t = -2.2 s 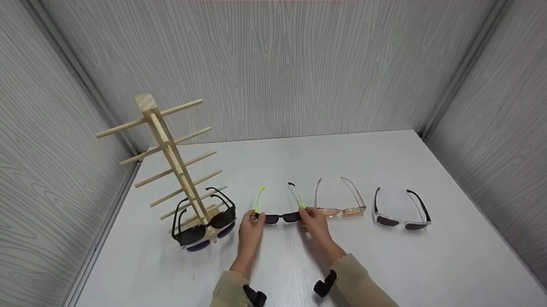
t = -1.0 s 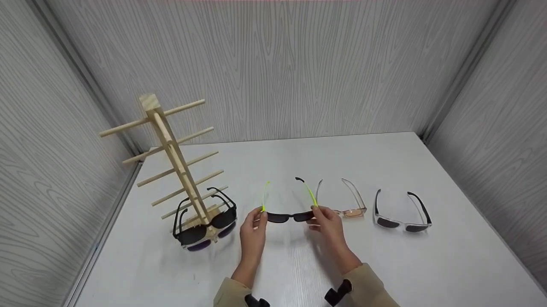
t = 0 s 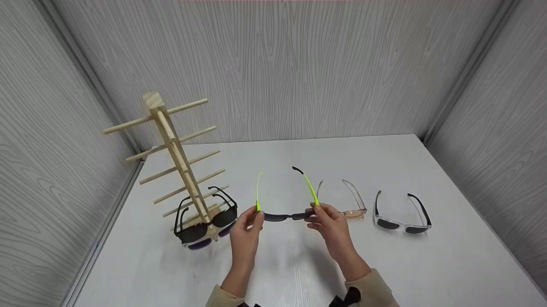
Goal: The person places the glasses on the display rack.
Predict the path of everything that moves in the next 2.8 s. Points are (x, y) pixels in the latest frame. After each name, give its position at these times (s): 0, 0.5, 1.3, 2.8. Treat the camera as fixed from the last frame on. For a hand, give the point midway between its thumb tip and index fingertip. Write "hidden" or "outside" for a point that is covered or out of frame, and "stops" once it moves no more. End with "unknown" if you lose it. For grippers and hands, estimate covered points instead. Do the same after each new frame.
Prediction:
sunglasses with neon yellow arms: (289, 217) (282, 217) (270, 217) (230, 214)
left hand: (257, 206) (249, 207) (234, 216) (192, 217)
right hand: (308, 202) (302, 199) (286, 194) (245, 185)

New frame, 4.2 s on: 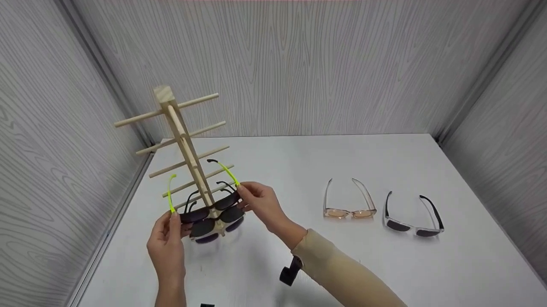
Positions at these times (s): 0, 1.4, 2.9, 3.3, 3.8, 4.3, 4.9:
left hand: (174, 207) (174, 222) (239, 224) (254, 224) (274, 225) (286, 224) (296, 225)
right hand: (232, 185) (252, 194) (295, 209) (303, 216) (324, 218) (341, 218) (362, 216)

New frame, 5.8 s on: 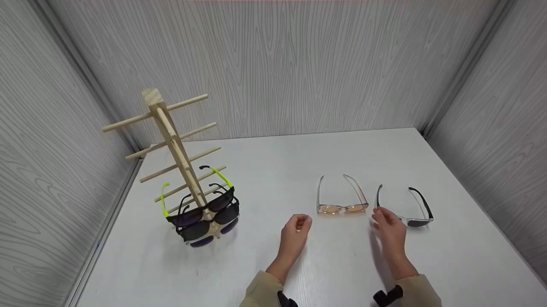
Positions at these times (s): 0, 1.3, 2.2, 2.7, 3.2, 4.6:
orange-tinted clear-frame glasses: (343, 208) (343, 208) (342, 208) (338, 208) (335, 208) (326, 214)
left hand: (306, 213) (313, 202) (318, 200) (312, 197) (307, 196) (295, 204)
right hand: (373, 204) (364, 199) (360, 199) (360, 198) (358, 197) (347, 197)

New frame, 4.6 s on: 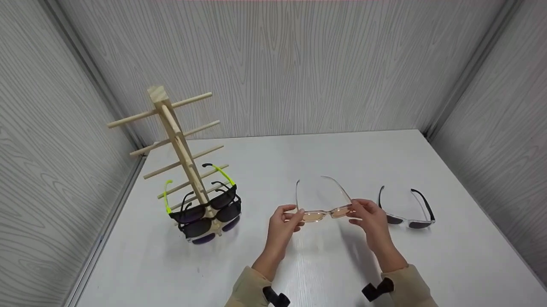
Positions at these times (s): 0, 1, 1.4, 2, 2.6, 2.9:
orange-tinted clear-frame glasses: (327, 213) (317, 214) (312, 213) (306, 211) (299, 202) (294, 200)
left hand: (296, 204) (285, 209) (279, 208) (272, 207) (264, 200) (258, 200)
right hand: (348, 197) (339, 196) (335, 196) (331, 191) (324, 180) (317, 177)

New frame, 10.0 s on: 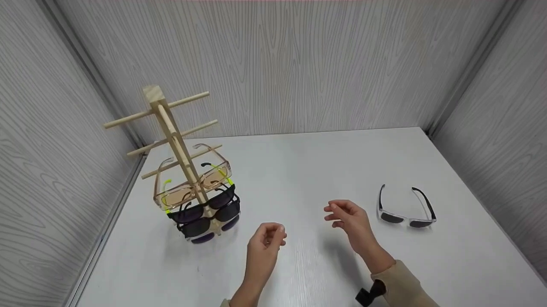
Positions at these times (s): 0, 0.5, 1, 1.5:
left hand: (280, 223) (295, 225) (309, 226) (327, 227)
right hand: (326, 200) (344, 202) (362, 208) (381, 214)

